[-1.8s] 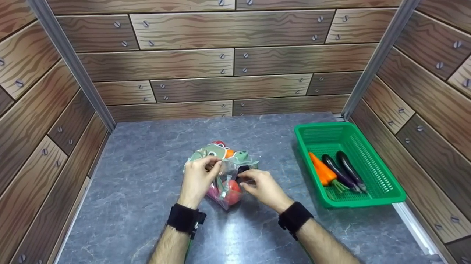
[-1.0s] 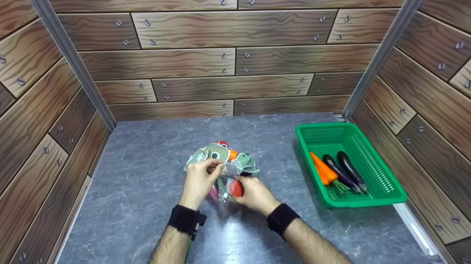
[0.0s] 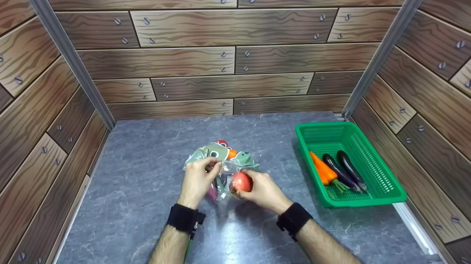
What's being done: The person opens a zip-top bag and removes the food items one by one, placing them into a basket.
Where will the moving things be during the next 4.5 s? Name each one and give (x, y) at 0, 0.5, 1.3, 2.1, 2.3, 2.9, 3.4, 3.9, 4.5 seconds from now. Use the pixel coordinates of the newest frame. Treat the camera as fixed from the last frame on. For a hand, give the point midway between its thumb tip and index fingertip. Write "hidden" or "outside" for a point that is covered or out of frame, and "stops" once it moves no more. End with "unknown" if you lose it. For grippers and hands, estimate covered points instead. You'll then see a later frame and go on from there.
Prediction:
red apple: (241, 183) (247, 178) (264, 166) (295, 154) (303, 154) (326, 156) (340, 171) (339, 187) (339, 188)
right hand: (246, 185) (252, 180) (270, 166) (302, 154) (310, 153) (333, 155) (345, 169) (344, 183) (344, 185)

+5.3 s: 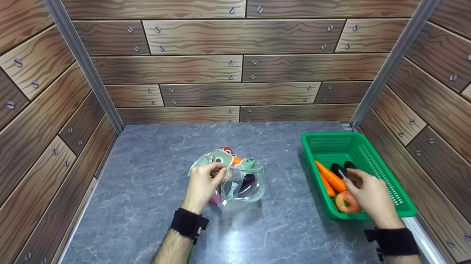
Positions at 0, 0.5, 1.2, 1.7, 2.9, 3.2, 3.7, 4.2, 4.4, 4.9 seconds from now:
clear printed zip-top bag: (230, 177) (229, 178) (229, 179) (228, 178) (220, 186) (222, 186) (222, 183) (225, 187) stops
dark purple eggplant: (247, 183) (247, 183) (247, 183) (247, 183) (230, 190) (234, 187) stops
orange carrot with green stem: (236, 161) (236, 161) (236, 161) (236, 161) (224, 166) stops
left hand: (233, 171) (233, 171) (233, 171) (203, 165) (188, 189) (213, 180) (250, 183) (240, 179) (238, 178) (233, 177)
right hand: (347, 177) (310, 176) (269, 187) (270, 185) (267, 179) (266, 179) (267, 178) (264, 181) (257, 183) (249, 185)

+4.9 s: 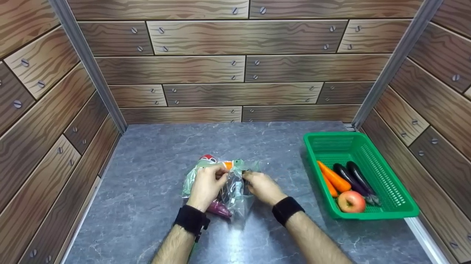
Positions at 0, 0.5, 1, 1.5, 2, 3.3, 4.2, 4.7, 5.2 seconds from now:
dark purple eggplant: (234, 188) (234, 190) (241, 188) (251, 181) (264, 175) (306, 149) (335, 150) (337, 158) (336, 167)
right hand: (251, 184) (250, 189) (253, 189) (267, 181) (282, 175) (325, 155) (350, 159) (352, 167) (351, 170)

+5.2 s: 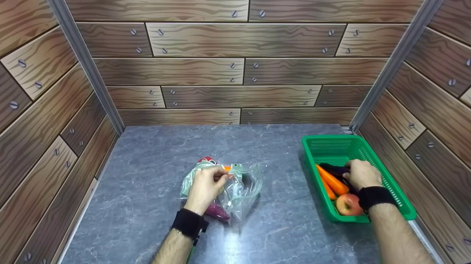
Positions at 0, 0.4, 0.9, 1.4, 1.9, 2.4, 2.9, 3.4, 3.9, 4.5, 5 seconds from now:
orange carrot with green stem: (227, 169) (227, 169) (227, 169) (227, 169) (227, 169) (227, 169) (227, 169) (227, 169) (227, 169) (233, 179) (233, 178)
right hand: (349, 173) (340, 163) (317, 154) (295, 159) (276, 170) (258, 180) (249, 181) (246, 186) (247, 189) (251, 193) (253, 188)

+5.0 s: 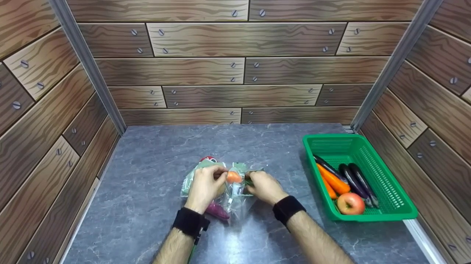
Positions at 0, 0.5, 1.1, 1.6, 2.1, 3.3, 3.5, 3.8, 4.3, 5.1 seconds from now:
orange carrot with green stem: (233, 177) (234, 176) (245, 175) (257, 173) (269, 171) (307, 156) (316, 151) (328, 147) (338, 155) (341, 165)
right hand: (254, 187) (258, 184) (269, 180) (282, 176) (294, 175) (331, 164) (339, 160) (350, 158) (358, 164) (362, 174)

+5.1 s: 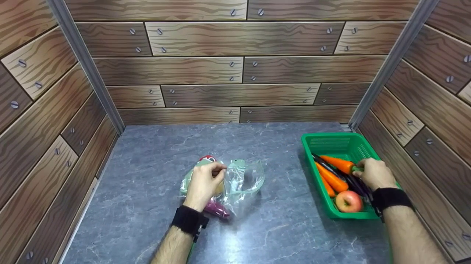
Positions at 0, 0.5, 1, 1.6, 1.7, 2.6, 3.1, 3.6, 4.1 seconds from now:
left hand: (233, 172) (233, 172) (233, 172) (233, 172) (233, 172) (233, 173) (234, 175) (231, 178) (217, 187)
right hand: (360, 172) (359, 170) (341, 158) (316, 156) (311, 157) (270, 175) (255, 186) (253, 195) (251, 200)

